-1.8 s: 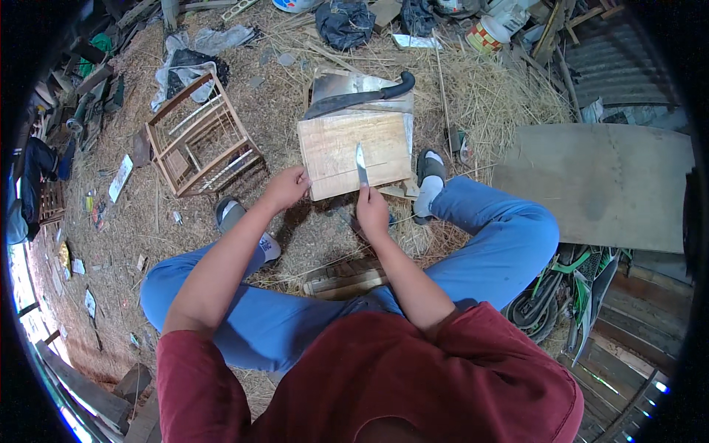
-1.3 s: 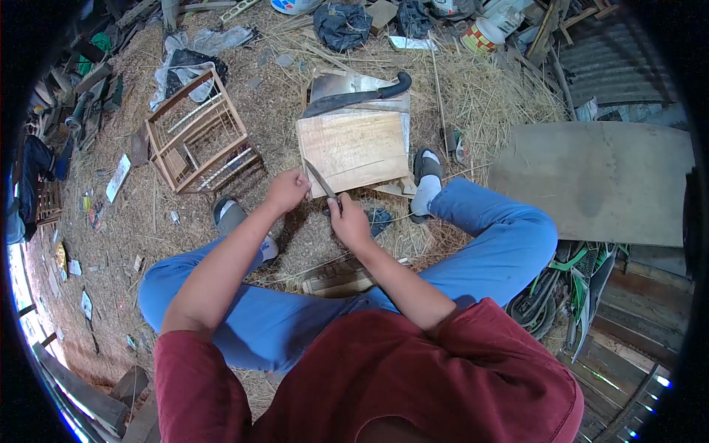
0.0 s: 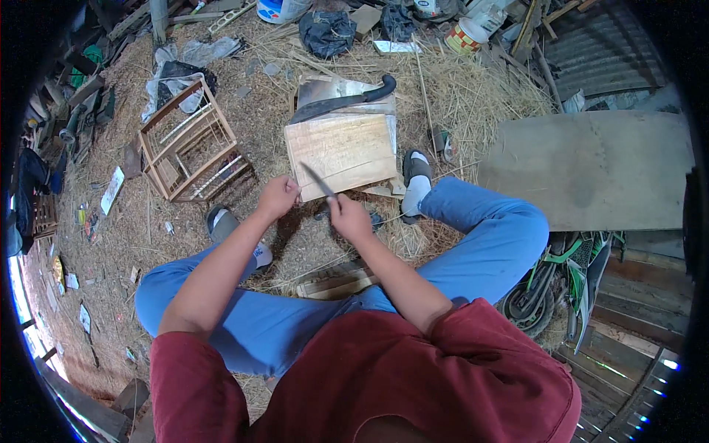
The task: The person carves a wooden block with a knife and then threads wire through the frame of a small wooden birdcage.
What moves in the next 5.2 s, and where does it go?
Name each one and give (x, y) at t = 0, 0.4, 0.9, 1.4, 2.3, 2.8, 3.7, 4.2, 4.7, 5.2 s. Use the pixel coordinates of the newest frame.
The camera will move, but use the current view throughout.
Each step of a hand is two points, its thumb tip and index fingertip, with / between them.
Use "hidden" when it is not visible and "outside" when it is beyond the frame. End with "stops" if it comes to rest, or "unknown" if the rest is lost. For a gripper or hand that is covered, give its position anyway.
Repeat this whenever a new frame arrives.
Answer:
black-handled kitchen knife: (326, 189) (371, 174) (388, 138) (486, 39) (520, 58) (534, 60) (536, 62) (530, 61) (557, 77) (558, 78)
thin bamboo stick: (338, 173) (338, 173) (348, 124) (421, 34) (468, 49) (481, 46) (487, 47) (484, 50) (474, 48) (451, 30)
left hand: (299, 189)/(294, 192) (301, 187)/(297, 189) (309, 140)/(306, 143) (352, 79)/(343, 85) (409, 74)/(403, 72) (404, 81)/(401, 49) (408, 73)/(405, 55) (422, 73)/(420, 61) (403, 52)/(399, 46) (336, 18)/(331, 17)
right hand: (331, 200)/(339, 206) (371, 186)/(373, 197) (392, 128)/(382, 141) (459, 36)/(441, 38) (489, 47)/(488, 53) (507, 46)/(504, 55) (512, 47)/(512, 67) (505, 51)/(502, 62) (536, 60)/(534, 80) (535, 68)/(533, 71)

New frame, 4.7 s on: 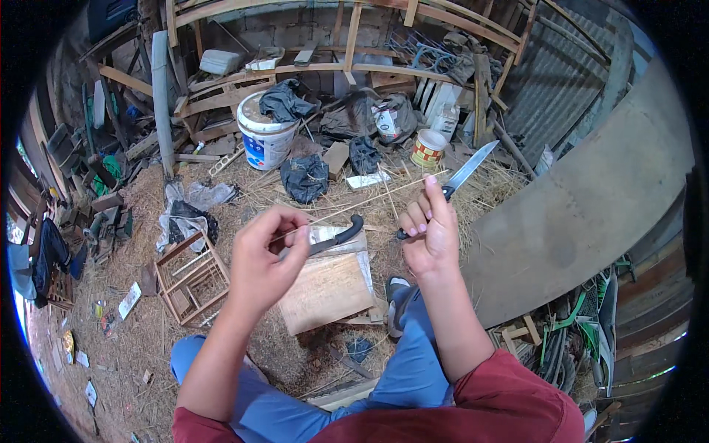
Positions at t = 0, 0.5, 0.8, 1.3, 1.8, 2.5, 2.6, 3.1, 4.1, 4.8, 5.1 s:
black-handled kitchen knife: (453, 184) (455, 184) (450, 188) (420, 200) (371, 224) (335, 293) (319, 315) (310, 323) (319, 320) (330, 313) (322, 319)
thin bamboo stick: (361, 204) (339, 198) (352, 208) (345, 231) (328, 261) (307, 301) (307, 307) stops
left hand: (304, 231)/(301, 227) (260, 214)/(257, 213) (284, 227)/(279, 224) (290, 254)/(287, 252) (309, 283)/(306, 282) (289, 315)/(288, 314) (289, 320)/(288, 320) stops
right hand: (430, 179)/(432, 199) (429, 188)/(430, 191) (422, 193)/(423, 197) (398, 208)/(400, 212) (355, 239)/(356, 244) (334, 302)/(341, 310) (323, 320)/(332, 331) (314, 329)/(326, 336) (325, 326)/(336, 333) (336, 321)/(346, 329) (328, 327)/(341, 334)

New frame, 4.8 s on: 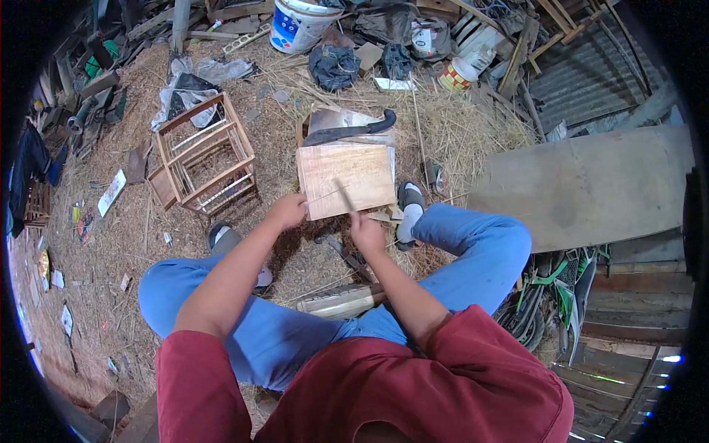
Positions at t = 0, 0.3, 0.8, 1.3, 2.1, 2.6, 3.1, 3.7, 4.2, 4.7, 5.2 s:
black-handled kitchen knife: (348, 204) (339, 209) (351, 198) (338, 205) (351, 197) (329, 210) (353, 197) (325, 209) (334, 206) (331, 205) (337, 200)
right hand: (355, 213)/(360, 225) (346, 218)/(355, 229) (347, 213)/(354, 224) (352, 208)/(358, 221) (355, 206)/(359, 222) (341, 214)/(348, 227) (346, 210)/(352, 222) (333, 217)/(343, 227) (342, 211)/(348, 224) (331, 217)/(340, 228) (341, 210)/(347, 223)

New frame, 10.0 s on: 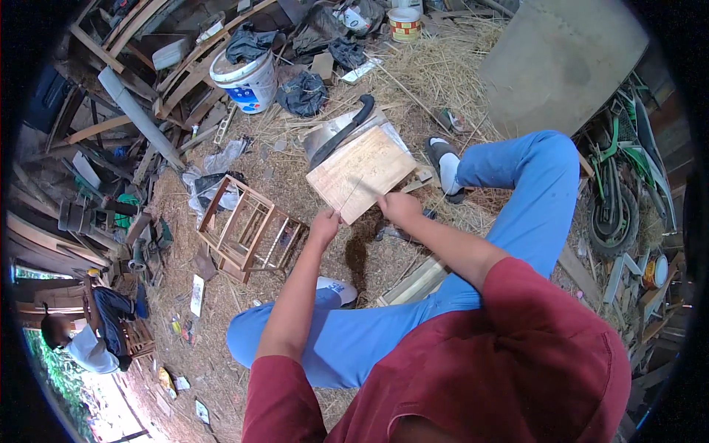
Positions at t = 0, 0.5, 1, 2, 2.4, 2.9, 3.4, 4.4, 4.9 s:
black-handled kitchen knife: (372, 193) (357, 211) (373, 189) (314, 19) outside outside outside outside (366, 57)
thin bamboo stick: (349, 196) (342, 200) (345, 197) (292, 65) (308, 47) (319, 41) (315, 46) (316, 70) (328, 124)
left hand: (336, 214)/(336, 222) (333, 215)/(333, 224) (333, 213)/(333, 222) (293, 112)/(300, 115) (305, 95)/(312, 100) (313, 92)/(319, 97) (308, 94)/(317, 99) (305, 120)/(307, 119) (315, 159)/(317, 161)
right hand: (374, 200)/(388, 208) (371, 203)/(386, 212) (375, 197)/(390, 203) (306, 39)/(303, 50) (316, 15)/(308, 27) (325, 6)/(325, 21) (323, 7)/(318, 19) (334, 16)/(330, 26) (351, 76)/(355, 79)

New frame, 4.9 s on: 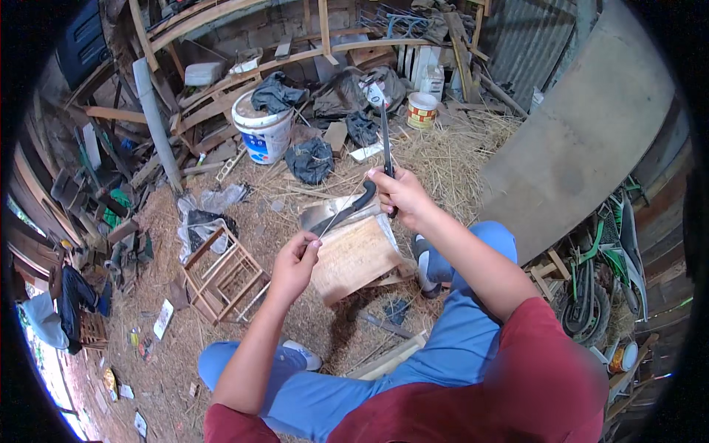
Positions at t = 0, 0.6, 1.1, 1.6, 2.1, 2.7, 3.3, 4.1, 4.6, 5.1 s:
black-handled kitchen knife: (388, 158) (355, 264) (351, 282) (356, 279) (362, 284) (360, 286) (374, 256) (347, 203) (355, 185) (334, 210)
thin bamboo stick: (337, 214) (337, 276) (344, 274) (345, 273) (343, 274) (344, 274) (344, 271) (319, 227) (246, 207) (293, 198)
left hand: (317, 243)/(318, 245) (320, 289)/(320, 289) (321, 291)/(320, 291) (321, 290)/(320, 291) (321, 288)/(319, 291) (322, 288)/(320, 290) (318, 282)/(315, 282) (289, 231)/(281, 230) (248, 211)/(249, 214) (296, 208)/(297, 207)
right hand: (369, 174)/(373, 177) (360, 270)/(368, 278) (355, 291)/(365, 297) (367, 286)/(376, 295) (373, 288)/(382, 296) (373, 288)/(383, 295) (381, 260)/(389, 269) (349, 220)/(356, 219) (345, 200)/(351, 205) (324, 222)/(330, 229)

